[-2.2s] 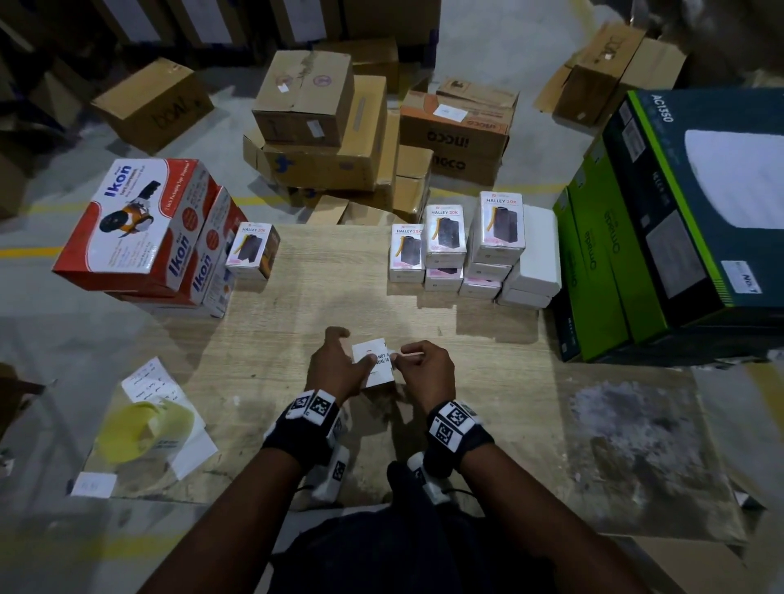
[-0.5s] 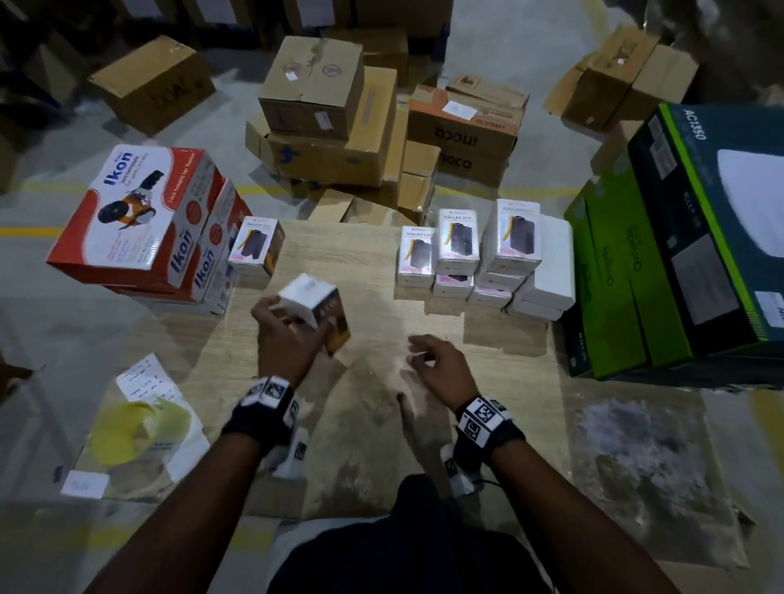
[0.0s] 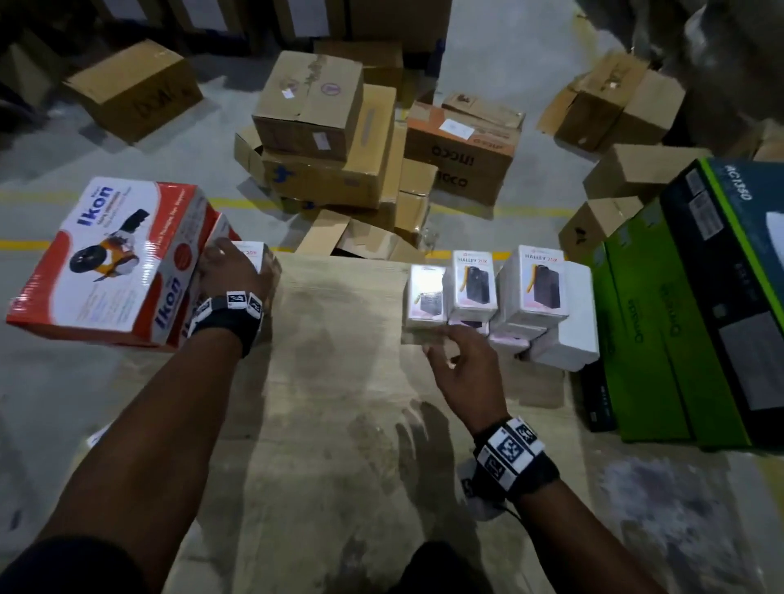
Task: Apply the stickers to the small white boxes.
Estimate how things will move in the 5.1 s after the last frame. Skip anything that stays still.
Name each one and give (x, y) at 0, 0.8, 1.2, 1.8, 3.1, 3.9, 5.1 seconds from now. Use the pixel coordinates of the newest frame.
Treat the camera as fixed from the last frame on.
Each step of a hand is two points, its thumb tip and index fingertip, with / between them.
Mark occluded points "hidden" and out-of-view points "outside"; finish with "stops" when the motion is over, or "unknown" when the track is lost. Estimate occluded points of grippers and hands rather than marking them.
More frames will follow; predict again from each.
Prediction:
small white Halley box: (252, 263) (245, 278) stops
small white Halley box: (426, 296) (414, 308) (392, 397) (402, 446) (409, 452) (432, 486) (394, 448)
white seal sticker: hidden hidden hidden (426, 411) (440, 469) (456, 466) (476, 460)
left hand: (270, 253)/(220, 248) (352, 333)/(341, 321) (387, 399)/(371, 400) (400, 474)/(399, 429) (408, 489)/(387, 424) (428, 500)/(403, 429) (415, 485)/(369, 452)
right hand: (433, 345)/(433, 334) (404, 351)/(409, 313) (402, 407)/(412, 382) (439, 470)/(442, 375) (453, 461)/(455, 456) (475, 449)/(473, 457) (491, 456)/(494, 421)

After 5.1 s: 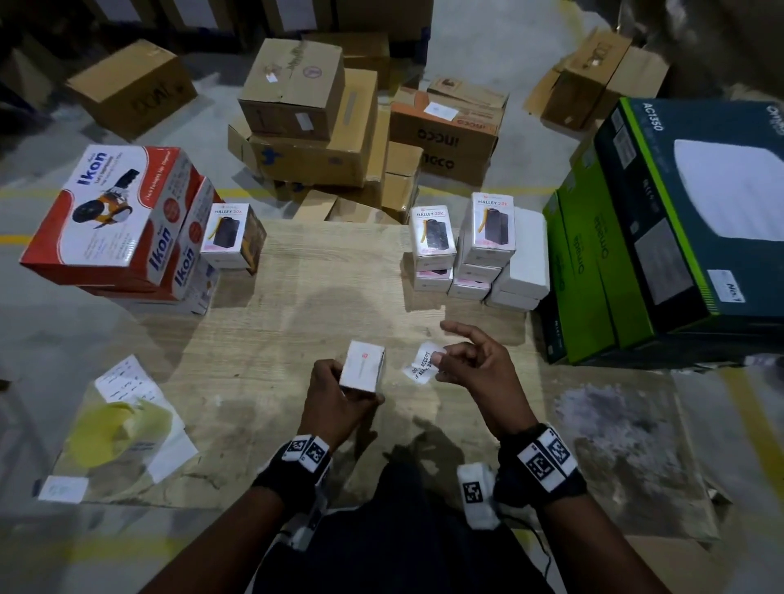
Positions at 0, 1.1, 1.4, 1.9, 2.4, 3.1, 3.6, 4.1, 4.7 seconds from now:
small white Halley box: (363, 370) (372, 383) (372, 383) (372, 383) (372, 383) (370, 378) (370, 380) (394, 374) (224, 209)
white seal sticker: (424, 363) (406, 352) (391, 365) (386, 371) (386, 371) (377, 370) (375, 372) (411, 362) hidden
left hand: (381, 400)/(341, 375) (382, 353)/(385, 351) (374, 366)/(367, 363) (370, 366)/(368, 373) (371, 364)/(367, 372) (370, 364)/(364, 351) (369, 383)/(357, 354) (396, 397)/(379, 351) (248, 223)/(200, 214)
right hand: (436, 357)/(440, 331) (427, 345)/(426, 341) (410, 360)/(411, 357) (399, 368)/(398, 373) (394, 370)/(394, 373) (392, 359)/(386, 362) (377, 378)/(379, 375) (418, 367)/(411, 377) (420, 332)/(415, 336)

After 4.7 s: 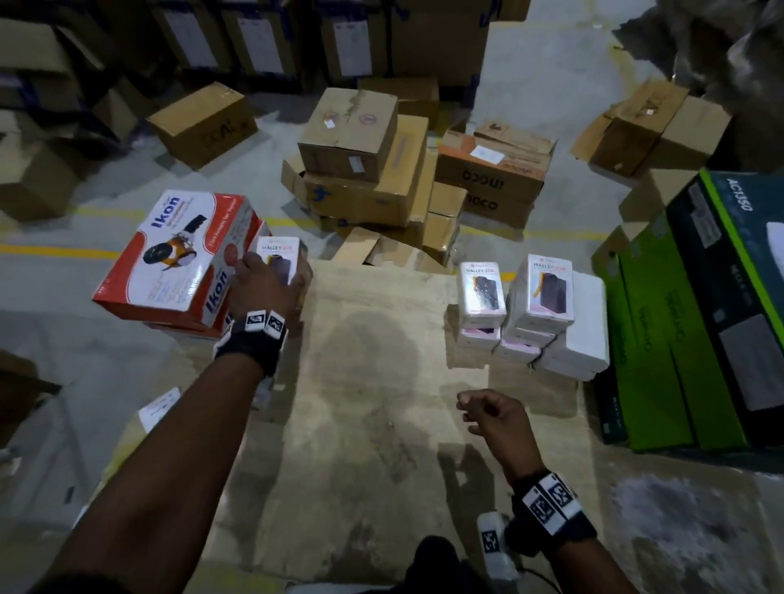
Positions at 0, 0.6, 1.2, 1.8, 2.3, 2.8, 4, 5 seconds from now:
small white Halley box: (481, 293) (480, 285) (439, 346) (441, 424) (415, 438) (425, 483) (398, 412) hidden
white seal sticker: hidden hidden hidden (462, 428) (441, 450) (444, 444) (502, 429) (464, 433)
left hand: (301, 274)/(257, 263) (298, 260)/(266, 254) (387, 376)/(381, 364) (438, 456)/(415, 388) (414, 468)/(395, 406) (425, 479)/(409, 414) (403, 443)/(372, 405) (438, 429)/(443, 425)
right hand: (466, 400)/(460, 405) (455, 302)/(484, 282) (444, 355)/(448, 347) (488, 421)/(480, 400) (452, 442)/(452, 428) (467, 440)/(466, 445) (514, 415)/(510, 405) (489, 431)/(484, 422)

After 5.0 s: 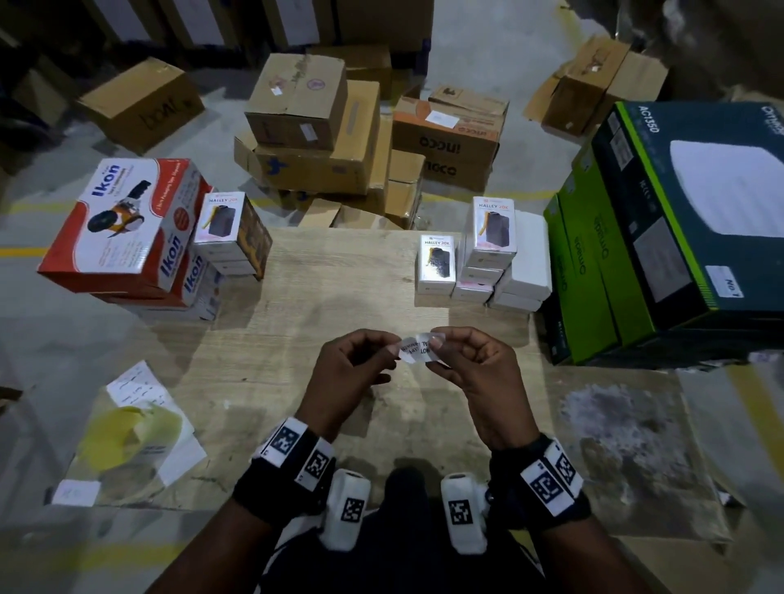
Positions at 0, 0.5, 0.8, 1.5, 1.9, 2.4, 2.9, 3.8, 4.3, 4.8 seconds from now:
white seal sticker: (416, 348) (407, 354) (406, 356) (397, 357) (400, 362) (391, 357) (393, 360) (424, 355) (476, 414) (643, 551)
left hand: (393, 348)/(398, 345) (380, 343)/(385, 340) (376, 344)/(381, 344) (369, 344)/(376, 348) (373, 350)/(376, 349) (381, 366)/(378, 345) (388, 336)/(388, 336) (417, 355)/(414, 350) (474, 415)/(478, 416) (649, 552)/(638, 555)
right hand: (437, 342)/(433, 336) (435, 351)/(433, 341) (439, 352)/(434, 344) (430, 356)/(425, 347) (424, 362)/(425, 352) (403, 338)/(405, 317) (390, 353)/(398, 289) (434, 353)/(427, 347) (484, 427)/(484, 416) (651, 570)/(655, 545)

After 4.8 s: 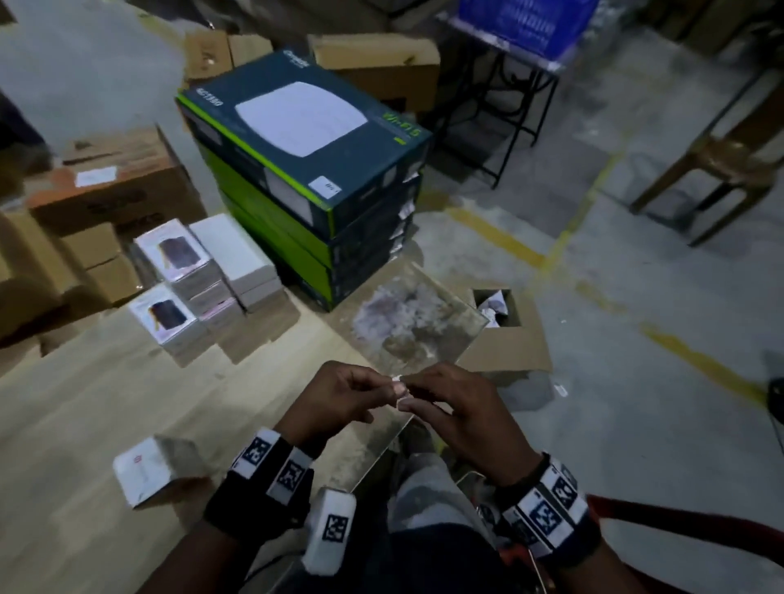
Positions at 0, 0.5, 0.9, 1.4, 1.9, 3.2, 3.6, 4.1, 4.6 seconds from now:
left hand: (403, 388)/(403, 396) (509, 281)/(494, 289) (481, 255)/(472, 260) (488, 253)/(479, 258) (482, 275)/(476, 280) outside outside outside outside
right hand: (409, 397)/(403, 381) (540, 285)/(537, 294) (526, 291)/(533, 299) (522, 286)/(524, 285) (525, 288)/(521, 286) outside outside outside outside

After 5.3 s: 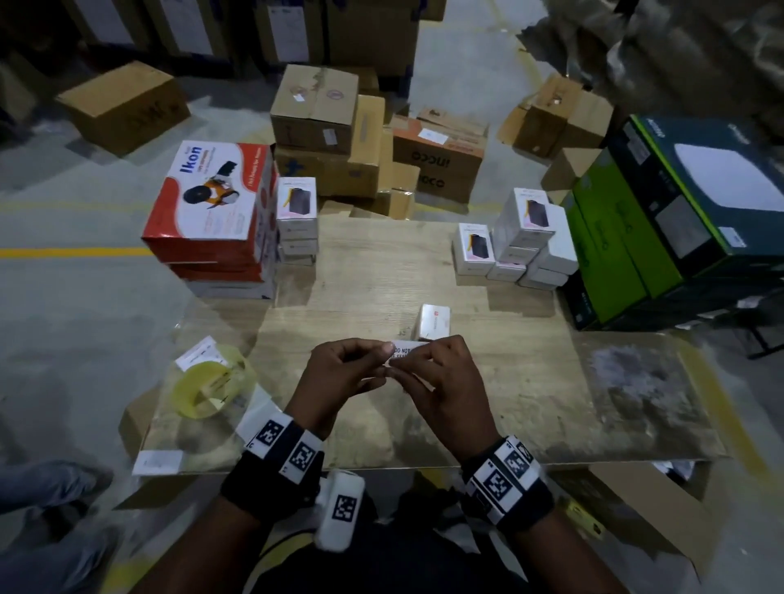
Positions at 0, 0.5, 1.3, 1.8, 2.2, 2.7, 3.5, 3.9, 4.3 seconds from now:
small white Halley box: (432, 323) (432, 323) (432, 323) (432, 323) (432, 323) (431, 326) (433, 328) (448, 321) (448, 318)
white seal sticker: (405, 350) (467, 339) (455, 328) (454, 325) (448, 325) (444, 328) (443, 323) (463, 317) (472, 305)
left hand: (390, 347)/(393, 353) (444, 333)/(444, 334) (439, 319)/(437, 323) (439, 315)/(438, 319) (434, 314)/(433, 321) (432, 317)/(428, 316) (436, 315)/(433, 303) (432, 338)/(434, 312) (445, 329)/(431, 303)
right hand: (394, 370)/(394, 363) (488, 337)/(486, 341) (469, 328)/(469, 333) (467, 325)/(466, 332) (460, 325)/(461, 332) (448, 328)/(448, 334) (450, 324)/(447, 330) (471, 330)/(465, 333) (484, 324)/(480, 327)

